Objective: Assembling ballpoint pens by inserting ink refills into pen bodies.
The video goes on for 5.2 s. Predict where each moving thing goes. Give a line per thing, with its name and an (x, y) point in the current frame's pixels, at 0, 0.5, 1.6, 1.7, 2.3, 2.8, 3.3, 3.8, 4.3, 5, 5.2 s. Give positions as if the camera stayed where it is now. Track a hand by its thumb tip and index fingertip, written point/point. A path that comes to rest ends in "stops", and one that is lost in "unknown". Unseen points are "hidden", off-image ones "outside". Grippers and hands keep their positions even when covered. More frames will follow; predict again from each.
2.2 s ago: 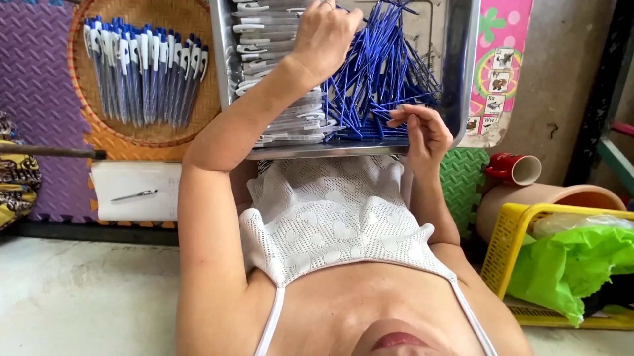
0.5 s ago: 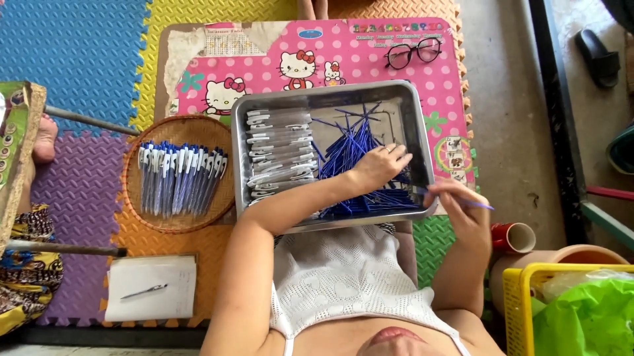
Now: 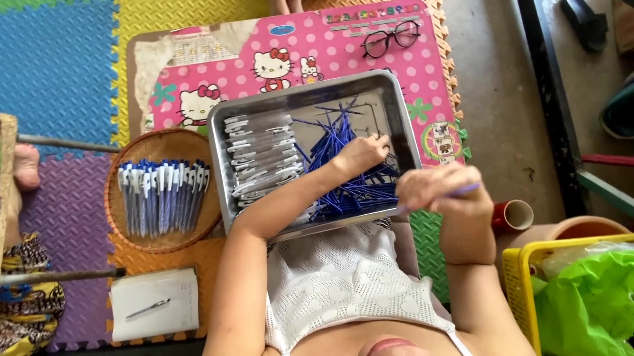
blue ink refill: (441, 197) (361, 168) (406, 139) (406, 141) (390, 154) (373, 162) (379, 163) (379, 165) (378, 182) (357, 180) (347, 184)
clear pen barrel with white clip: hidden hidden hidden hidden hidden hidden hidden (278, 172) (291, 151) (324, 201) (314, 205)
left hand: (380, 147)/(380, 148) (382, 150)/(379, 146) (353, 148)/(351, 134) (352, 148)/(351, 136) (355, 163)/(354, 161) (307, 164)/(306, 146) (288, 157)/(293, 144) (289, 163)/(283, 155) (255, 142)/(241, 125) (321, 206)/(331, 198) (317, 209)/(326, 202)
right hand: (442, 196)/(429, 197) (367, 167)/(353, 164) (407, 141)/(406, 136) (403, 142)/(403, 139) (373, 155)/(369, 155) (373, 162)/(366, 161) (380, 161)/(374, 159) (381, 165)/(376, 163) (376, 184)/(378, 177) (344, 192)/(365, 152) (337, 195)/(362, 164)

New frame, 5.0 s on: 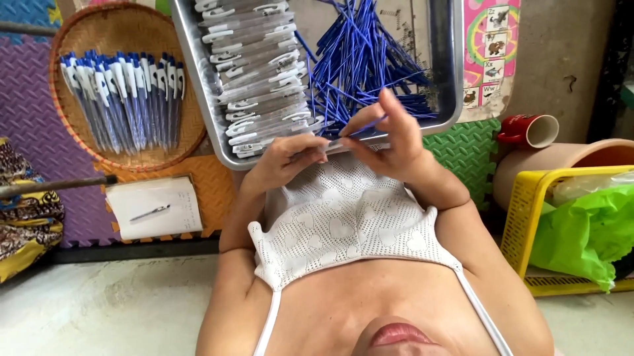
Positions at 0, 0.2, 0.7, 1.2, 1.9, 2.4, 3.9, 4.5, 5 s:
blue ink refill: (365, 129) (351, 135) hidden hidden hidden hidden hidden hidden hidden
clear pen barrel with white clip: (322, 148) (309, 152) (323, 150) (320, 142) (324, 119) (333, 133) (319, 116) (346, 139) (349, 152)
blue pen plunger: hidden hidden hidden hidden (338, 136) (390, 101) (357, 131) (394, 107) (391, 119)
left hand: (319, 154)/(331, 145) (314, 157)/(325, 149) (319, 163)/(326, 148) (315, 159)/(324, 142) (324, 140)/(324, 124) (325, 148)/(335, 131) (329, 135)/(336, 123) (344, 156)/(357, 139) (339, 178)/(353, 157)
right hand: (347, 142)/(379, 92) (338, 147)/(375, 113) (338, 48)/(328, 40) (331, 44)/(328, 37) (343, 139)/(340, 132) (410, 99)/(399, 85) (370, 140)/(361, 125) (408, 105)/(406, 87) (399, 115)/(397, 107)

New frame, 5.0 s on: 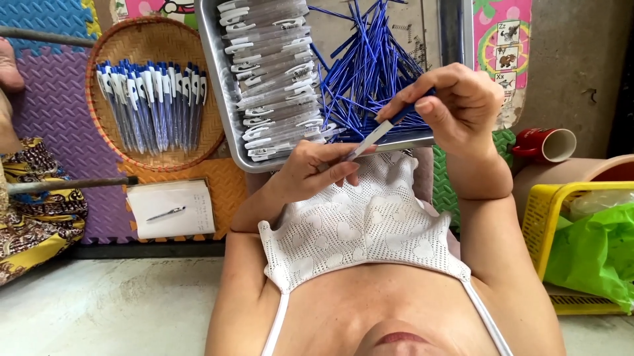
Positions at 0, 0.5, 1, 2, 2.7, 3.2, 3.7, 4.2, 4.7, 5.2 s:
clear pen barrel with white clip: (365, 143) (363, 116) (374, 114) (371, 111) (371, 116) (317, 101) hidden hidden hidden hidden
blue pen plunger: (408, 109) (387, 89) (403, 80) (390, 89) hidden hidden hidden hidden hidden hidden
left hand: (354, 169)/(369, 148) (357, 149)/(367, 124) (360, 145)/(380, 127) (359, 139)/(370, 118) (354, 133)/(356, 124) (306, 117)/(306, 101) (178, 106)/(172, 93) (210, 83)/(202, 69) (354, 27)/(351, 16) (368, 18)/(361, 30)
right hand: (417, 104)/(415, 96) (386, 81)/(387, 78) (417, 75)/(410, 62) (360, 126)/(353, 101) (396, 105)/(367, 106) (360, 128)/(367, 71) (369, 118)/(365, 83) (417, 98)/(413, 81) (455, 85)/(452, 75) (430, 81)/(426, 73)

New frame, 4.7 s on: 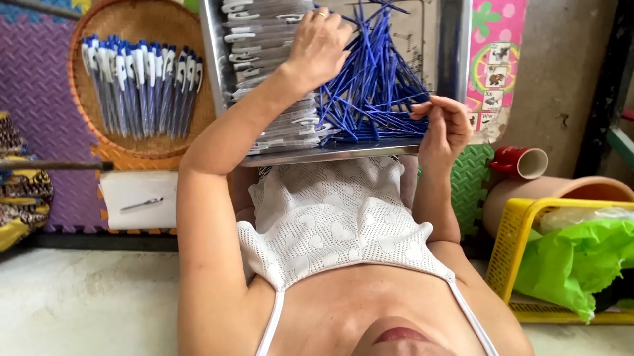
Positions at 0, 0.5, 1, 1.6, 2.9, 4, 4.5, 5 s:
blue ink refill: hidden hidden (399, 92) (463, 99) (452, 97) (425, 116) (415, 123) (418, 109)
left hand: (343, 44)/(341, 34) (358, 39)/(350, 48) (393, 76)/(402, 75) (395, 46)/(392, 33) (414, 101)/(430, 92) (399, 113)/(402, 108) (401, 136)/(407, 120) (287, 33)/(292, 33)
right hand: (435, 109)/(433, 99) (413, 104)/(409, 96) (397, 99)/(394, 91) (465, 101)/(470, 96) (456, 99)/(464, 93) (414, 114)/(419, 112) (416, 122)/(418, 117) (420, 112)/(425, 107)

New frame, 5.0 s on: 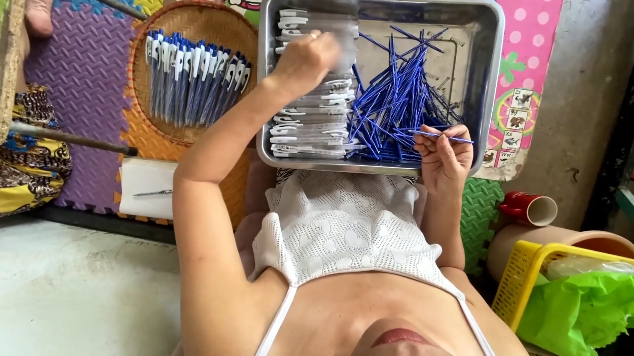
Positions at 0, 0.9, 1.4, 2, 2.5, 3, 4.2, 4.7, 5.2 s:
clear pen barrel with white clip: (332, 47) (367, 108) (372, 127) (337, 162) (330, 153) (335, 149) (402, 127) (392, 101) (399, 104)
blue pen plunger: hidden hidden hidden hidden hidden (439, 125) (481, 101) (456, 76) (442, 79)
left hand: (332, 52)/(336, 52) (369, 108)/(378, 101) (370, 124)/(383, 122) (331, 167)/(344, 153) (324, 154)/(339, 144) (333, 158)/(345, 139) (391, 133)/(413, 113) (383, 110)/(399, 89) (388, 114)/(405, 94)
right hand: (443, 140)/(449, 135) (443, 136)/(451, 135) (424, 140)/(433, 140) (347, 168)/(351, 130) (438, 116)/(439, 113) (443, 127)/(449, 116) (493, 104)/(513, 89) (467, 76)/(479, 55) (461, 72)/(454, 58)

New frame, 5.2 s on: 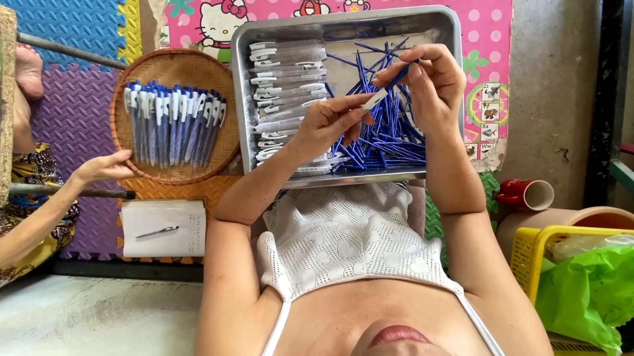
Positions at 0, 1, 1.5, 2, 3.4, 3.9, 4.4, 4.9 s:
clear pen barrel with white clip: (368, 106) (359, 99) (365, 97) (361, 105) (361, 109) (364, 108) (361, 89) (368, 98)
blue pen plunger: (399, 76) (382, 76) (389, 74) (388, 75) (388, 80) (386, 81) (371, 67) (385, 77)
left hand: (358, 116)/(371, 95) (349, 106)/(361, 99) (354, 111)/(369, 100) (354, 121)/(373, 97) (352, 123)/(371, 102) (352, 125)/(371, 98) (356, 115)/(361, 85) (360, 112)/(367, 85)
right hand: (415, 67)/(407, 55) (389, 68)/(380, 68) (387, 75)/(379, 70) (391, 76)/(390, 68) (392, 80)/(391, 73) (389, 87)/(387, 79) (351, 105)/(354, 73) (391, 63)/(372, 81)

